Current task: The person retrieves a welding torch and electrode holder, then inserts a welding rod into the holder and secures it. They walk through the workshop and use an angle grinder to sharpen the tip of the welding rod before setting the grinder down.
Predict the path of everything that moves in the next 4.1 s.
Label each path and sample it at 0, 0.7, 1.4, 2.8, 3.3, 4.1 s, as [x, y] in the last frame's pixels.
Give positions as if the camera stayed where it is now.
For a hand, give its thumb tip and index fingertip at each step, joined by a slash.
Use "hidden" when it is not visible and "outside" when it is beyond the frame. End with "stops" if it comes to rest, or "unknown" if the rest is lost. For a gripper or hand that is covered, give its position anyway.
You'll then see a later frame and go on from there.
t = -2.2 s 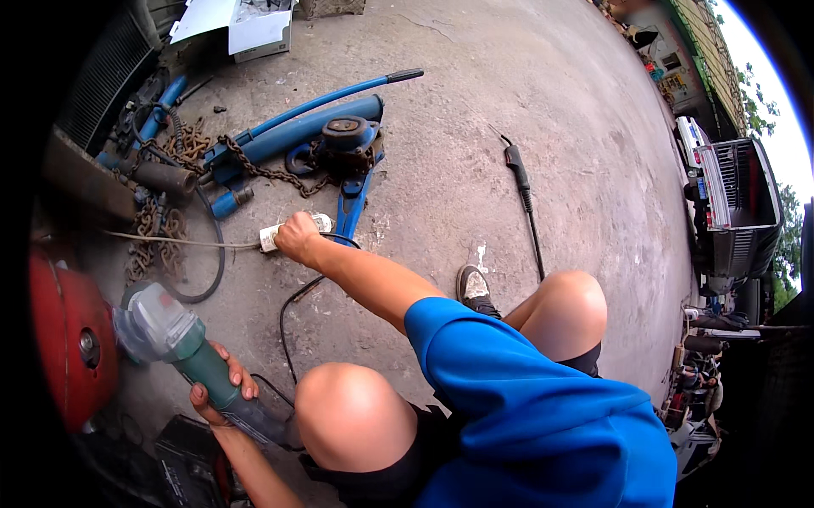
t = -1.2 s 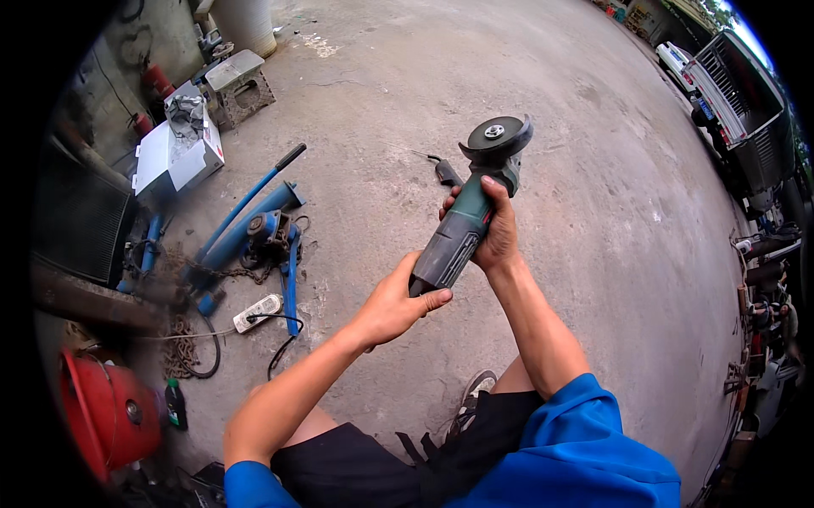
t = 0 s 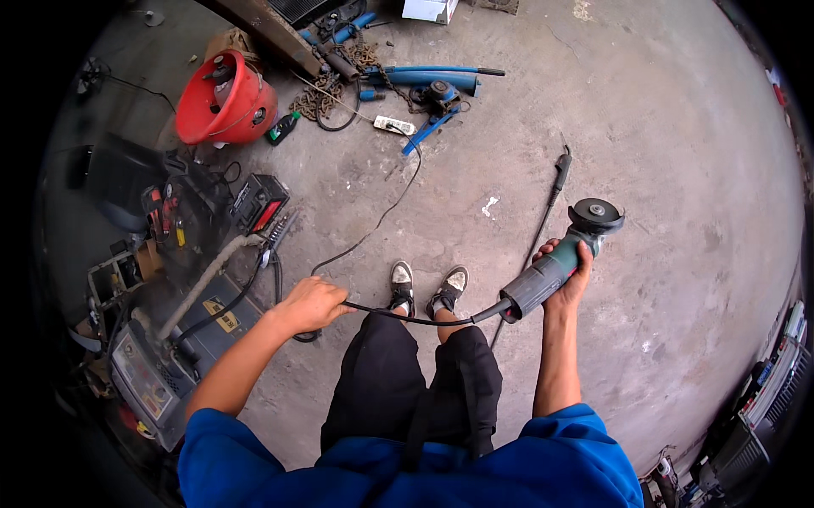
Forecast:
green and grey corded angle grinder: [560, 262] [706, 271] [723, 133] [558, 162] stops
left hand: [352, 311]/[335, 303] [610, 339]/[607, 332] [544, 355]/[533, 370] [511, 161]/[509, 159] [526, 163]/[523, 160] [525, 164]/[523, 162]
right hand: [586, 243]/[560, 241] [723, 258]/[710, 254] [723, 144]/[732, 133] [566, 170]/[570, 152] stops

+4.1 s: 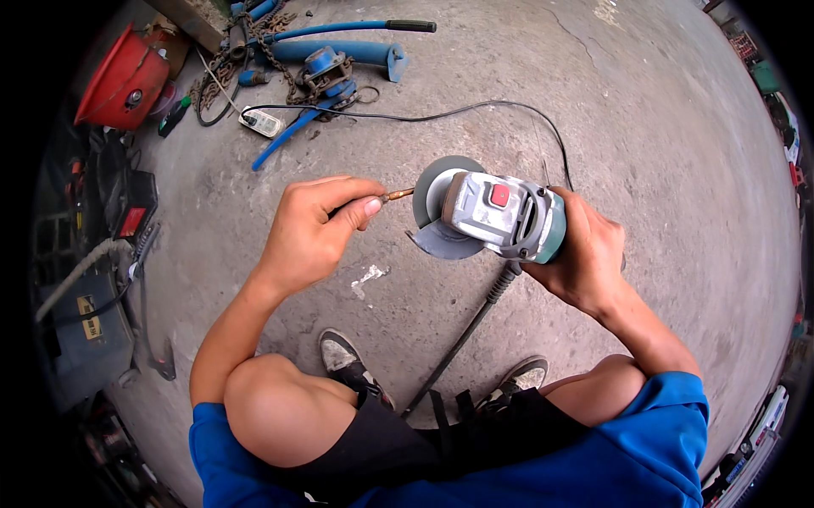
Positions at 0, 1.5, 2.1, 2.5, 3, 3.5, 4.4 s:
short copper-coloured welding rod tip: [393, 196] [388, 206] [383, 213] [382, 211] [382, 216] [371, 201] [370, 204]
left hand: [377, 202]/[380, 195] [362, 204]/[370, 227] [360, 210]/[363, 228] [359, 208]/[364, 229] [357, 214]/[362, 241] [353, 205]/[363, 210] [358, 207]/[370, 198]
right hand: [533, 249]/[547, 197] [534, 247]/[552, 197] [531, 252]/[541, 200] [531, 252]/[541, 200] [533, 251]/[543, 199] [527, 262]/[539, 204] [511, 268]/[529, 215]

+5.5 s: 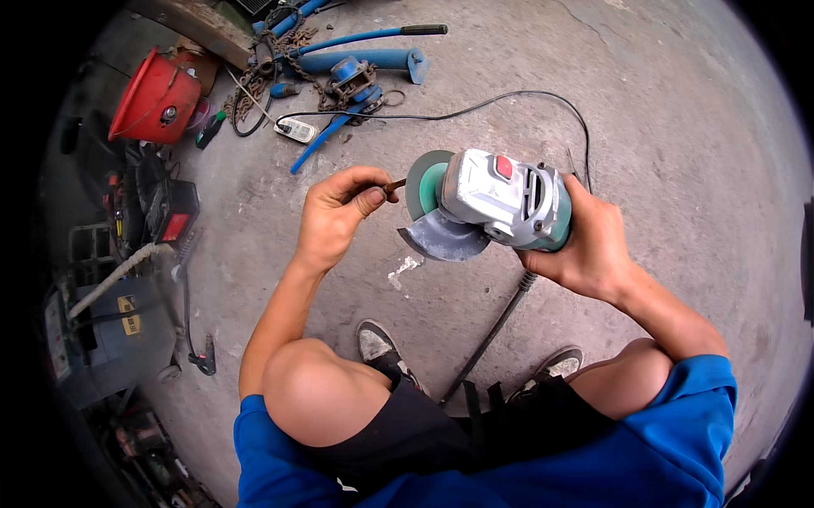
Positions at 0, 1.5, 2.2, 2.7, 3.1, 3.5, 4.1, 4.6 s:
green and grey corded angle grinder: [506, 204] [525, 185] [725, 186] [680, 98] [640, 107] [680, 117] [770, 118] [675, 126]
black welding torch with cable: [528, 279] [528, 279] [558, 226] [485, 207] [238, 307] [261, 391] [389, 282] [324, 307]
short copper-coloured welding rod tip: [392, 187] [399, 185] [416, 200] stops
left hand: [385, 193]/[389, 180] [385, 191]/[387, 191] [579, 240]/[564, 201] [499, 187]/[487, 167] [306, 242]/[308, 239] [301, 399]/[306, 388] [441, 245]/[443, 236] [383, 276]/[377, 264]
right hand: [531, 247]/[540, 189] [553, 228]/[564, 181] [711, 186]/[720, 184] [670, 105]/[670, 102] [632, 121]/[630, 120] [669, 124]/[672, 120] [757, 122]/[753, 110] [657, 136]/[665, 131]

